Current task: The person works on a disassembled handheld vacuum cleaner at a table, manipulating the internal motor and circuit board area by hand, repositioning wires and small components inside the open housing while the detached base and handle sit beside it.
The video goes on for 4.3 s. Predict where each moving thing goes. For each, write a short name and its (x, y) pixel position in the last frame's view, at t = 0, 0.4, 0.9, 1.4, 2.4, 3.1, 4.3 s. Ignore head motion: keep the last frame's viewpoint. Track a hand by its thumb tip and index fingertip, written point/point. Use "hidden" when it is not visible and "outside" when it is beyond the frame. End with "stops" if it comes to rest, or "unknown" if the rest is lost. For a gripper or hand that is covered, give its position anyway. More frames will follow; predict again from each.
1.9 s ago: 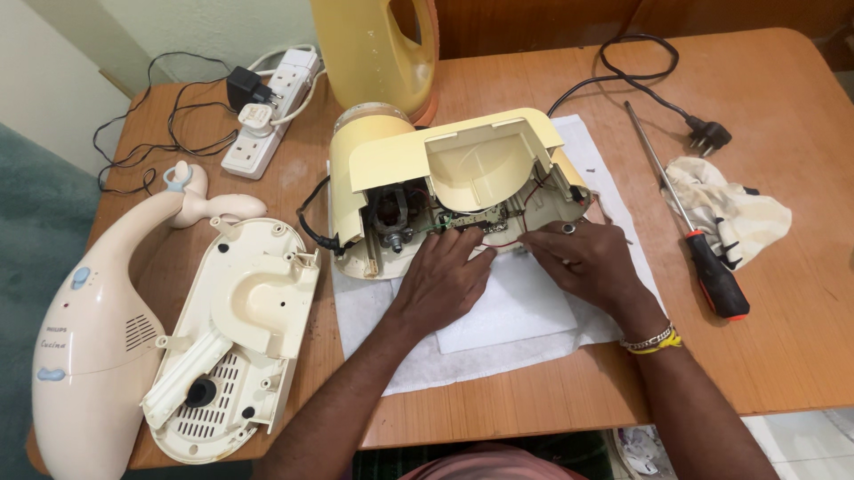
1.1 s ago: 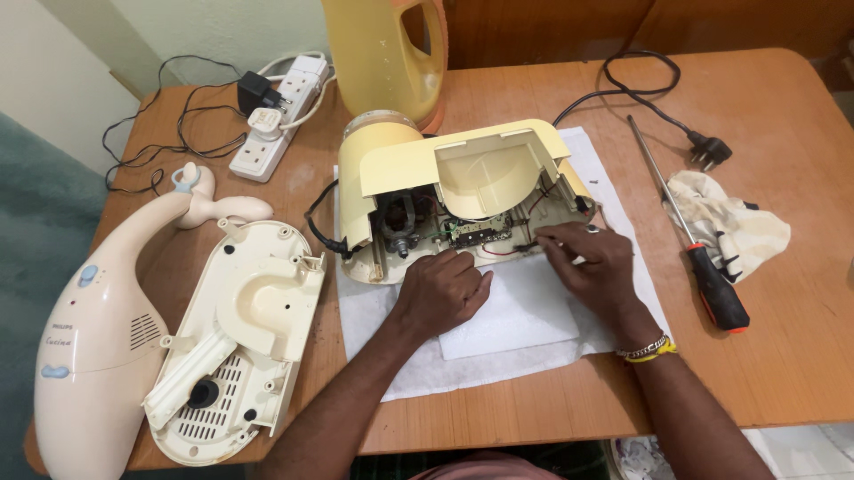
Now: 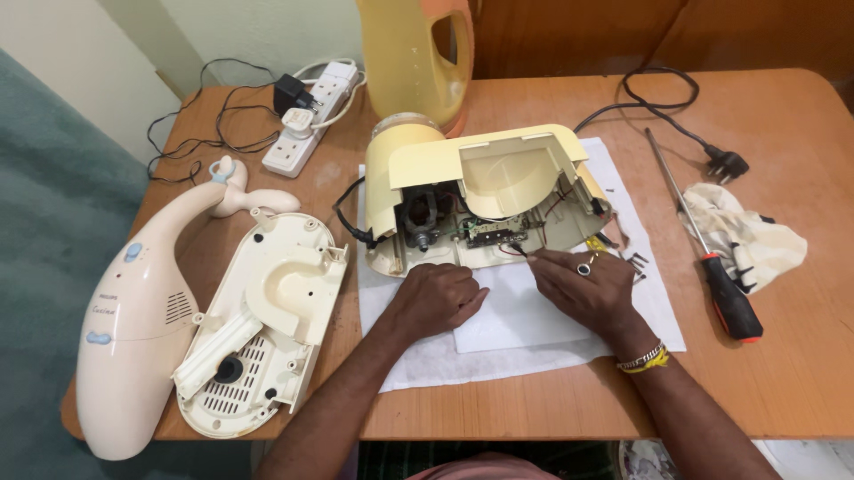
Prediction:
small black brush: (518, 249) (493, 248) (478, 269) (475, 258) (504, 249) (513, 237) hidden
right hand: (537, 266)/(534, 261) (508, 281)/(492, 264) (495, 274)/(488, 267) (497, 270)/(495, 262) (520, 262)/(517, 258) (523, 250)/(520, 245) (494, 264)/(480, 244)

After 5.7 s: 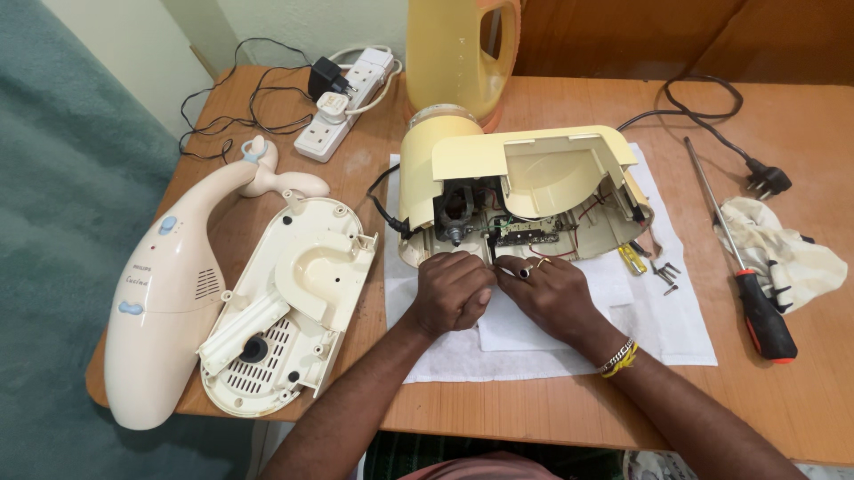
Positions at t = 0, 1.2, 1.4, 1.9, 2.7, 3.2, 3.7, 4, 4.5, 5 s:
small black brush: (492, 249) (526, 260) (512, 280) (534, 257) (503, 279) (507, 259) (481, 252) (479, 245) (578, 235) (589, 266)
left hand: (493, 286)/(487, 282) (490, 283)/(484, 286) (493, 282)/(483, 287) (493, 282)/(483, 287) (484, 274)/(486, 253) (486, 279)/(487, 251) (482, 286)/(470, 248) (483, 285)/(473, 248) (504, 276)/(501, 265) (547, 279)/(532, 282)
right hand: (511, 285)/(499, 274) (533, 266)/(532, 260) (532, 277)/(533, 269) (540, 289)/(537, 281) (519, 269)/(524, 274) (529, 254)/(527, 246) (496, 266)/(490, 260) (493, 260)/(490, 251) (601, 236)/(597, 223) (595, 258)/(597, 247)

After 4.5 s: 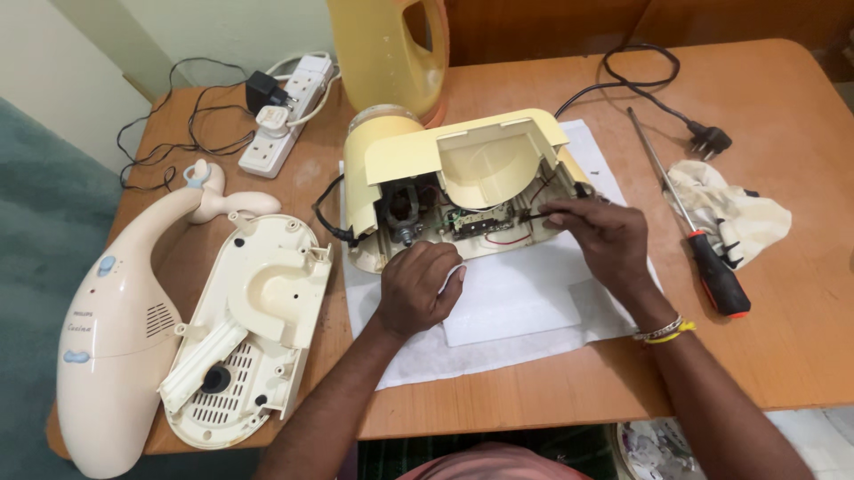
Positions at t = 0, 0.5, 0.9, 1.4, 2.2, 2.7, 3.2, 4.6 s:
small black brush: (531, 217) (546, 246) (532, 243) (548, 246) hidden hidden hidden hidden
left hand: (463, 267)/(457, 257) (507, 265)/(494, 270) (495, 262)/(476, 269) (494, 260)/(494, 245) (513, 253)/(512, 257) (526, 262)/(525, 247) (525, 259)/(530, 243) (524, 261)/(528, 238)
right hand: (553, 215)/(548, 203) (551, 237)/(551, 227) (549, 244)/(548, 235) (555, 233)/(555, 222) (559, 235)/(549, 225) (557, 251)/(548, 227) (552, 259)/(543, 221) (550, 258)/(539, 208)

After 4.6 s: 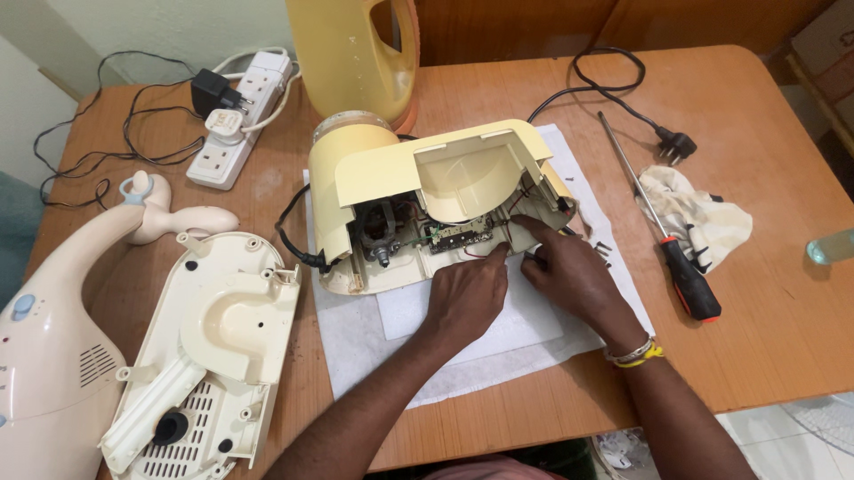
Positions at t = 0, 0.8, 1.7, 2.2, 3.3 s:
thin red wire: (508, 236) (506, 242) (500, 248) (508, 259) (500, 256)
left hand: (502, 269)/(505, 246) (499, 272)/(503, 250) (501, 264)/(498, 254) (503, 263)/(497, 267) (511, 280)/(506, 284)
right hand: (528, 265)/(516, 214) (529, 250)/(521, 225) (527, 257)/(518, 237) (533, 265)/(530, 250) (527, 256)/(528, 242)

